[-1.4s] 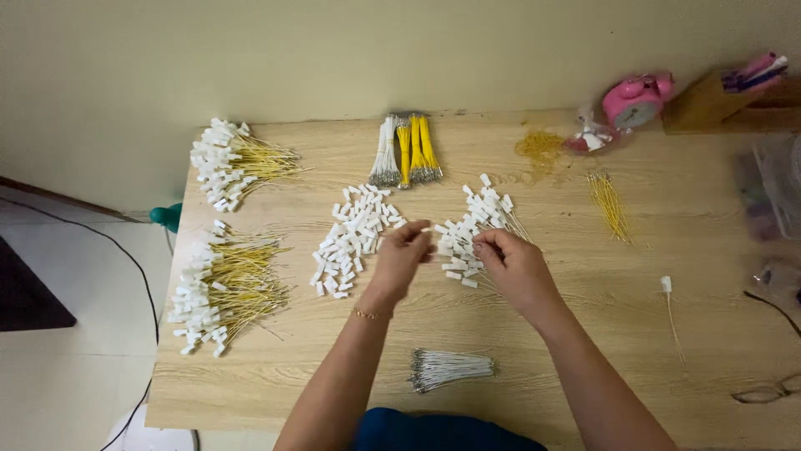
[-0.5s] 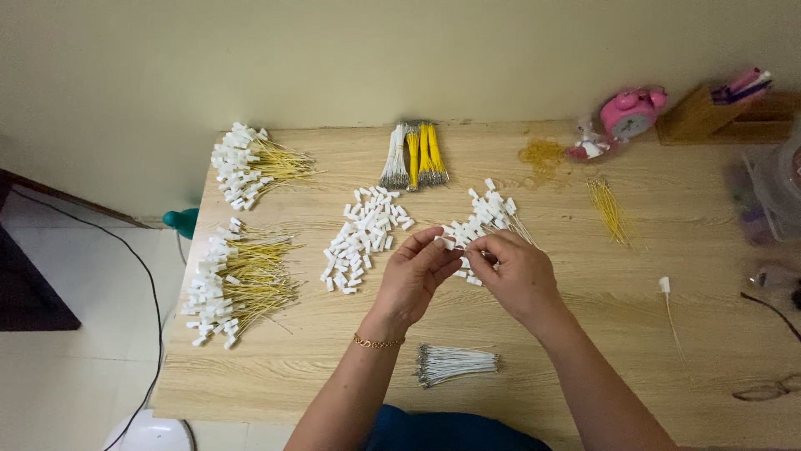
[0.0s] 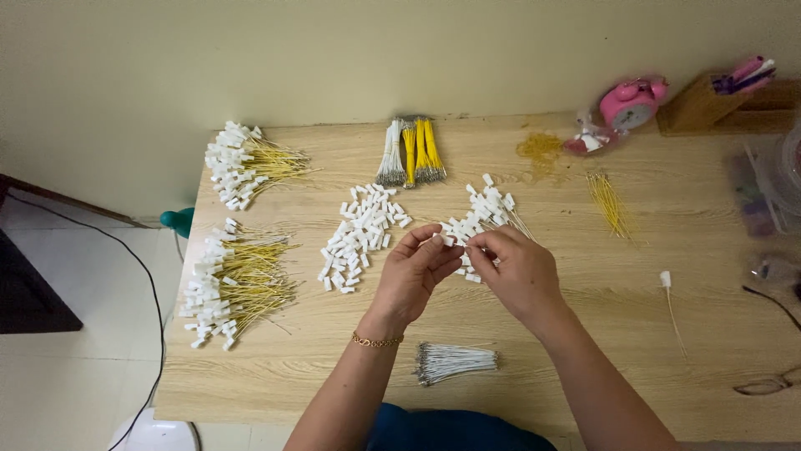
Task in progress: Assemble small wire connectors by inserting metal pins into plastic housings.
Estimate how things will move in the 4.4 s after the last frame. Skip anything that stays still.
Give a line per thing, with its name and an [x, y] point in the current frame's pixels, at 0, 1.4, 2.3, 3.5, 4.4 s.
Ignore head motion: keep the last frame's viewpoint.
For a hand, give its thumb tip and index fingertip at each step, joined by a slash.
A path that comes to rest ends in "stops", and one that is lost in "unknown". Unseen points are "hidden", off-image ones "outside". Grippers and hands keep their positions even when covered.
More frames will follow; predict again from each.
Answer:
small bunch of white wires with metal pins: hidden hidden hidden [488, 312] [477, 258]
left hand: [436, 238]/[436, 228] [430, 230]/[425, 215] [423, 266]/[416, 253] [460, 362]/[464, 354] [449, 259]/[450, 250]
right hand: [473, 250]/[475, 253] [492, 250]/[489, 245] [451, 352]/[447, 342] [487, 276]/[483, 277] [467, 270]/[466, 267]

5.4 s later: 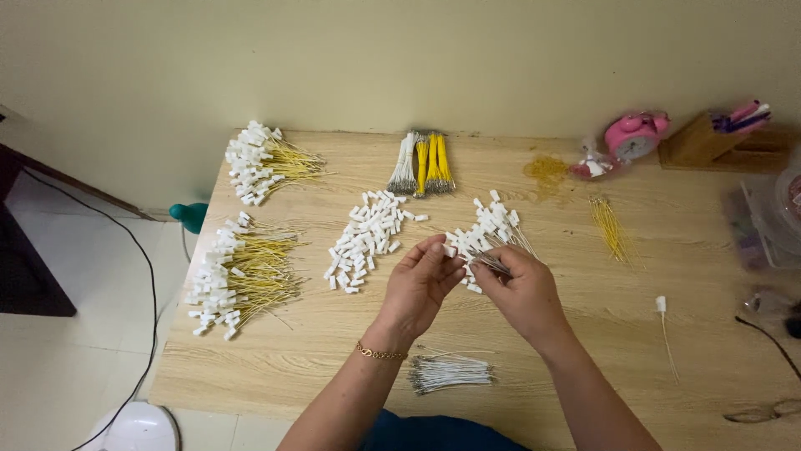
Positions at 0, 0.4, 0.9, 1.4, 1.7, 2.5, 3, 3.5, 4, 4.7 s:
small bunch of white wires with metal pins: [489, 262] [486, 263] [480, 261] [496, 258] [503, 243] [487, 250] [488, 255] [484, 255] [487, 258] [491, 256]
white plastic housing: [422, 217] [422, 217] [422, 217] hidden hidden [449, 243] [454, 245] [459, 247] [467, 253] hidden
left hand: [435, 245]/[441, 238] [443, 251]/[447, 246] [452, 253]/[453, 253] [439, 238]/[437, 220] [417, 235]/[422, 235] [442, 243]/[445, 233] [444, 240]/[445, 234] [449, 242]/[449, 240] [462, 245]/[458, 243] [462, 247]/[455, 232]
right hand: [475, 271]/[477, 269] [473, 272]/[478, 268] [477, 272]/[475, 269] [495, 262]/[499, 271] [504, 247]/[498, 249] [475, 257]/[473, 255] [474, 263]/[478, 259] [477, 265]/[477, 255] [480, 268]/[484, 262] [485, 261]/[486, 257]

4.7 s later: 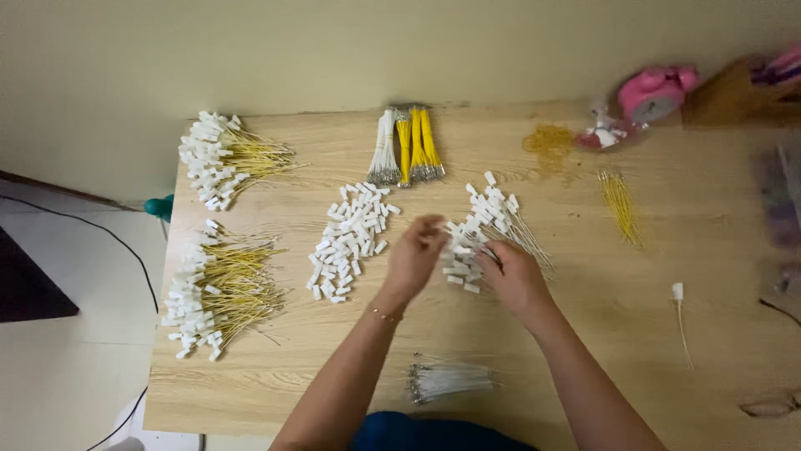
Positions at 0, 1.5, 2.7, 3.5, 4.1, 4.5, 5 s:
small bunch of white wires with metal pins: [486, 252] [467, 285] [470, 271] [479, 256] [474, 260] [469, 275] [470, 275]
white plastic housing: hidden [424, 259] [440, 260] hidden hidden hidden hidden
white plastic housing: hidden hidden hidden hidden [418, 247] [428, 271] [422, 269]
left hand: [454, 239]/[445, 221] [407, 258]/[411, 246] [430, 260]/[427, 249] [388, 252]/[383, 237] [420, 250]/[420, 236] [433, 274]/[431, 266] [409, 265]/[413, 252]
right hand: [479, 259]/[481, 252] [448, 292]/[446, 283] [459, 279]/[462, 274] [480, 262]/[482, 260] [462, 266]/[462, 263] [455, 284]/[453, 276] [456, 284]/[453, 275]

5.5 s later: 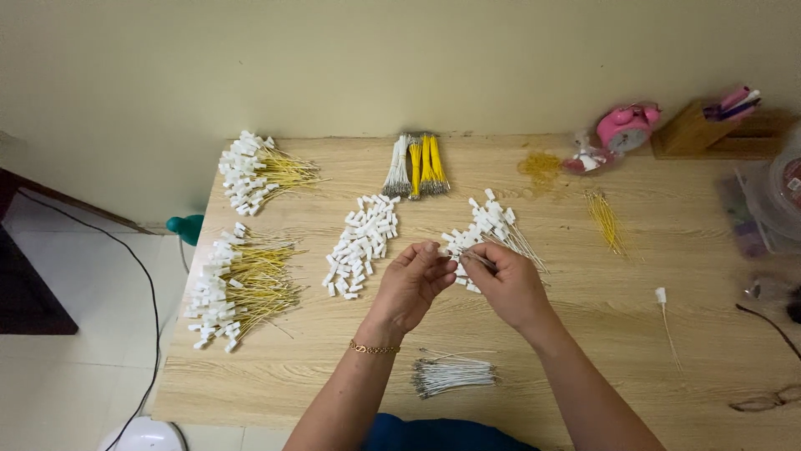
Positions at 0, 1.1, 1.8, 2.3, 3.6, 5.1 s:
white plastic housing: [447, 252] [460, 261] hidden hidden hidden hidden
left hand: [430, 245]/[435, 246] [450, 254]/[447, 264] [374, 263]/[372, 255] [442, 258]/[442, 247] [440, 261]/[439, 236] [381, 255]/[378, 243]
right hand: [468, 266]/[462, 264] [471, 269]/[468, 272] [485, 268]/[483, 270] [482, 258]/[474, 253] [467, 268]/[463, 268] [489, 268]/[486, 271]

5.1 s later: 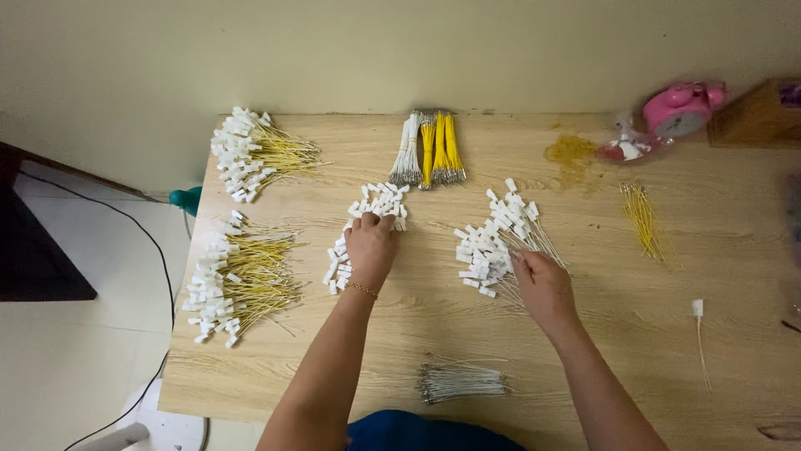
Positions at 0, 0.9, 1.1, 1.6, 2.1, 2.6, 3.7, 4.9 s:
small bunch of white wires with metal pins: [514, 253] [505, 269] [501, 276] [515, 274] [509, 283] [506, 284] [505, 271] [515, 270]
left hand: [395, 234]/[393, 220] [450, 247]/[462, 246] [461, 262]/[469, 257] [439, 254]/[450, 251] [441, 255]/[447, 241] [438, 253]/[443, 238] [463, 258]/[464, 250] [396, 245]/[398, 240]
right hand: [516, 261]/[513, 263] [486, 272]/[484, 267] [483, 283]/[480, 278] [491, 283]/[490, 274] [486, 292]/[491, 287] [489, 292]/[494, 286] [498, 281]/[497, 275] [505, 270]/[501, 269]

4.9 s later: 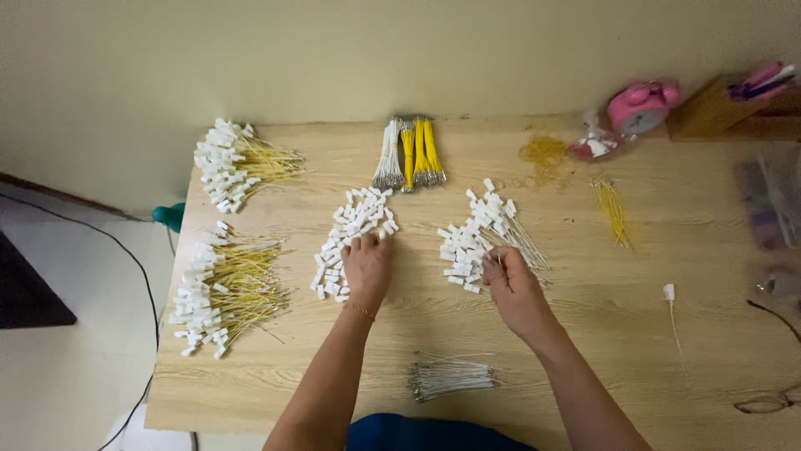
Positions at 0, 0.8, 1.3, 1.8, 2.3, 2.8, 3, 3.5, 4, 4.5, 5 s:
small bunch of white wires with metal pins: [497, 262] [481, 278] [480, 282] [478, 277] [478, 276] [491, 257] [498, 259] [482, 276] [488, 281] [483, 275] [483, 275]
white plastic housing: hidden [394, 251] [394, 251] [394, 251] [394, 251] [398, 253] [401, 256] [434, 268] [427, 267] [440, 276] [444, 273]
left hand: [384, 248]/[386, 244] [439, 269]/[445, 258] [438, 279]/[438, 258] [440, 276]/[442, 258] [458, 278]/[458, 264] [405, 258]/[392, 251] [404, 262]/[403, 251] [441, 269]/[435, 251] [424, 269]/[419, 244] [438, 279]/[432, 252] [441, 277]/[438, 254]
right hand: [488, 262]/[484, 262] [457, 285]/[456, 275] [467, 288]/[463, 280] [467, 286]/[464, 281] [472, 285]/[470, 280] [491, 268]/[486, 255] [490, 268]/[490, 260] [466, 283]/[460, 276] stops

